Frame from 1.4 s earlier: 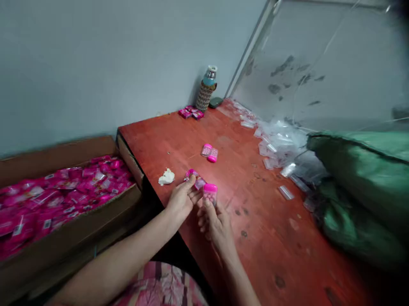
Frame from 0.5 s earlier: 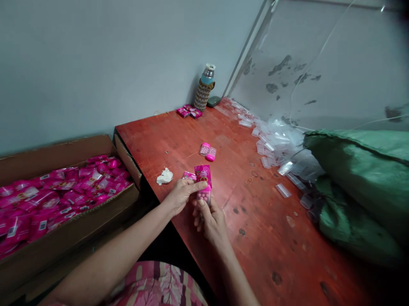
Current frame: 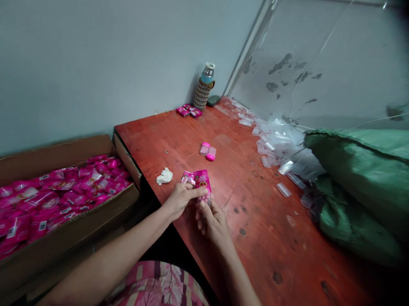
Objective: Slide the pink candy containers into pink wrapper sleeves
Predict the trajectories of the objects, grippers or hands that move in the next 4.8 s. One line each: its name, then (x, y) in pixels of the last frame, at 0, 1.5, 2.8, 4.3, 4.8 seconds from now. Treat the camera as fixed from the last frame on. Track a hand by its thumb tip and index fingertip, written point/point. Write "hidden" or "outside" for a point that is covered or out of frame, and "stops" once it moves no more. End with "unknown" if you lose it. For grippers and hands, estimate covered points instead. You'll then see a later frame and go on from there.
pink-capped candy container: (211, 154) (211, 154) (215, 170) (198, 189) (196, 186)
pink wrapper sleeve: hidden hidden (182, 173) (196, 175) (194, 176)
left hand: (208, 192)/(206, 196) (190, 187)/(190, 182) (180, 173)/(181, 174) (200, 182)/(196, 187) (200, 183)/(196, 190)
right hand: (202, 202)/(199, 208) (203, 192)/(202, 193) (219, 169)/(221, 178) (202, 196)/(199, 194) (199, 196)/(197, 195)

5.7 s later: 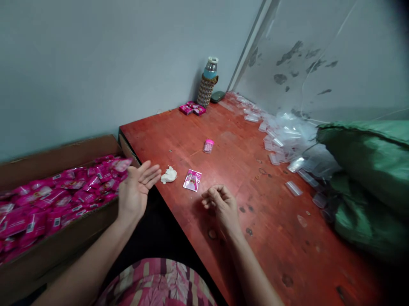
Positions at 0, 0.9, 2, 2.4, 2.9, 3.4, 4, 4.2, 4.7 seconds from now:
pink-capped candy container: (208, 146) (208, 146) (204, 145) (187, 179) (194, 184) stops
pink wrapper sleeve: hidden (201, 178) (172, 169) (172, 168) (181, 170) (183, 169) (190, 169) (192, 170) (193, 175)
left hand: (137, 168)/(154, 165) (199, 188)/(196, 173) (172, 170)/(173, 174) (172, 167)/(174, 168) (181, 169)/(182, 172) (183, 171)/(185, 174) (193, 177)/(192, 181) (195, 178)/(192, 185) (196, 184)/(195, 193)
right hand: (210, 189)/(209, 192) (205, 178)/(210, 173) (203, 147)/(210, 153) (190, 188)/(194, 189) (196, 191)/(196, 195) (195, 192)/(195, 195) (192, 193)/(195, 195) (193, 194)/(196, 196) (198, 192)/(197, 197)

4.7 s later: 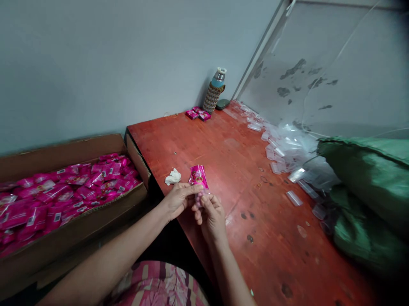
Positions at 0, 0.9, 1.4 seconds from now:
left hand: (202, 187)/(200, 196) (110, 170)/(134, 174) (179, 212)/(183, 213)
right hand: (203, 195)/(201, 200) (206, 182)/(207, 175) (197, 180)/(205, 186)

